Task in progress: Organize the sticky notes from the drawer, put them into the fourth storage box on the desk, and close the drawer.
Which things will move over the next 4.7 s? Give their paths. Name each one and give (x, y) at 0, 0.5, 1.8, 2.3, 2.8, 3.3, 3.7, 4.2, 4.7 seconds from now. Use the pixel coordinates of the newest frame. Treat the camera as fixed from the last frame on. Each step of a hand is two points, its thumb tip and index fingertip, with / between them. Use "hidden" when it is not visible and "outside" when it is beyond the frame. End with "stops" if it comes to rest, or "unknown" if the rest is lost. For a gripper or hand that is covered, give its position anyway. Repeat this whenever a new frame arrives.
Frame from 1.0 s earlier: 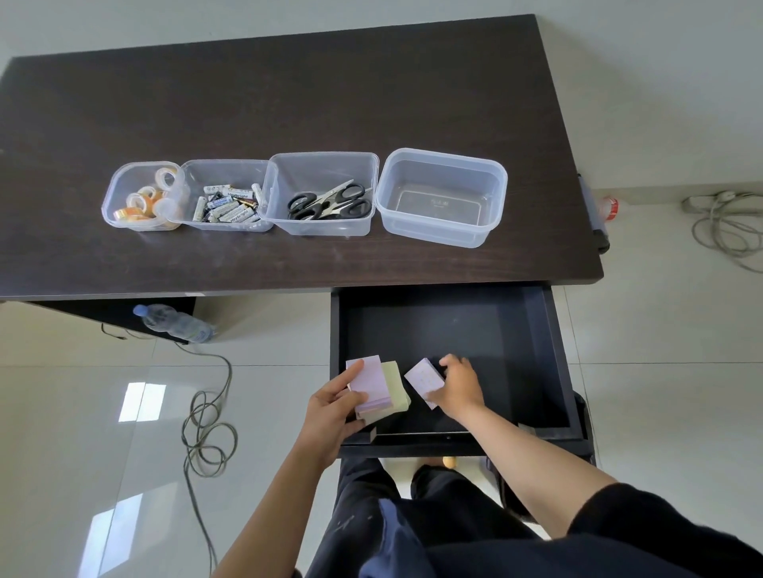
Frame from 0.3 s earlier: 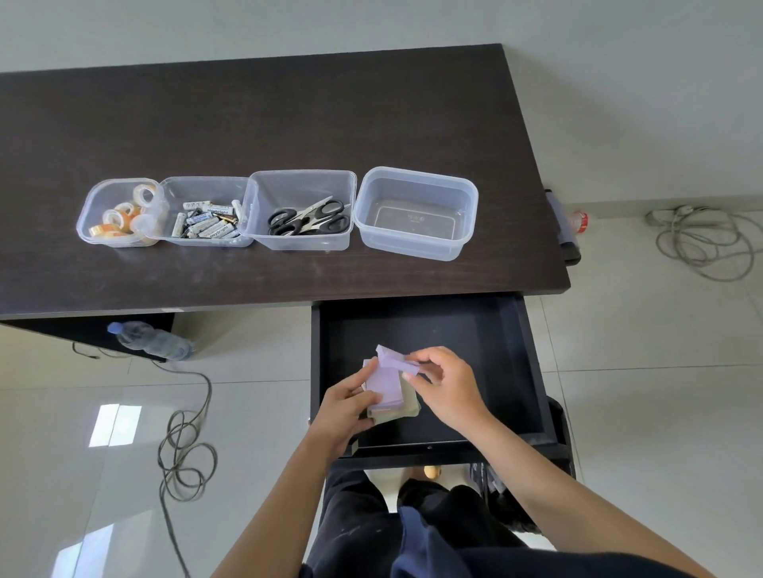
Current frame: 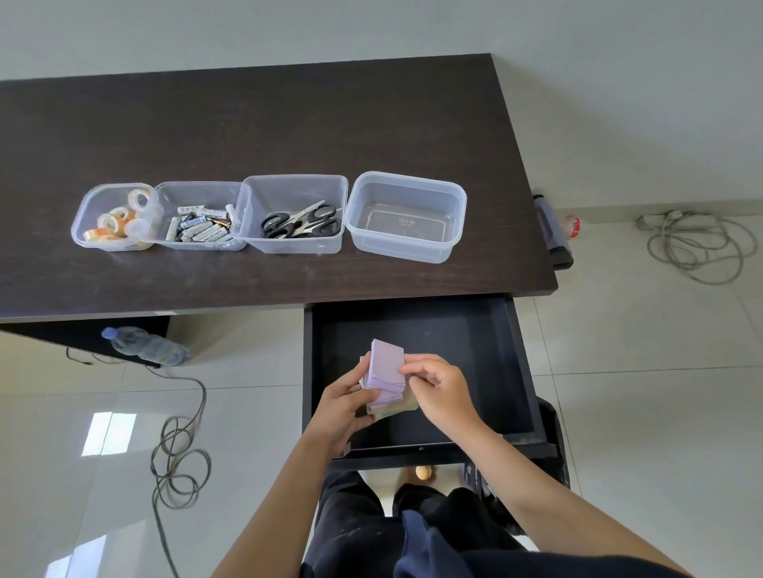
stack of purple and yellow sticky notes: (389, 393) (404, 384) (401, 386) (402, 379) (394, 281) (389, 204) (383, 212) (382, 218) (378, 213)
small purple sticky note pad: (386, 362) (401, 361) (396, 378) (395, 368) (387, 269) (374, 188) (369, 200) (370, 204) (365, 201)
left hand: (383, 391)/(379, 356) (396, 391)/(394, 352) (389, 379)/(401, 359) (388, 370)/(385, 346) (366, 269)/(401, 263) (338, 232)/(347, 196) (343, 232)/(351, 203) stops
right hand: (410, 375)/(399, 368) (405, 363)/(416, 344) (407, 387)/(428, 342) (401, 375)/(419, 335) (390, 271)/(405, 247) (372, 185)/(391, 191) (363, 205)/(374, 206) (358, 208)/(387, 214) (372, 206)/(381, 202)

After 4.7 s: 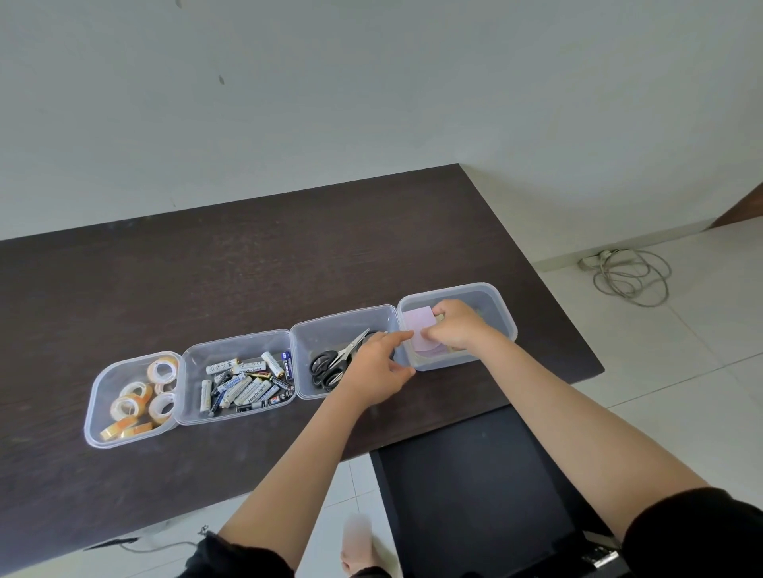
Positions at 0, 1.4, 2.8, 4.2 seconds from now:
black desk drawer: (486, 505) (486, 505) (476, 435) hidden
left hand: (412, 365)/(412, 328) (493, 564)/(453, 524) (419, 520)/(399, 515) (399, 483)/(354, 458)
right hand: (425, 330)/(429, 323) (572, 508)/(561, 506) (494, 499)/(536, 478) (486, 419)/(503, 412)

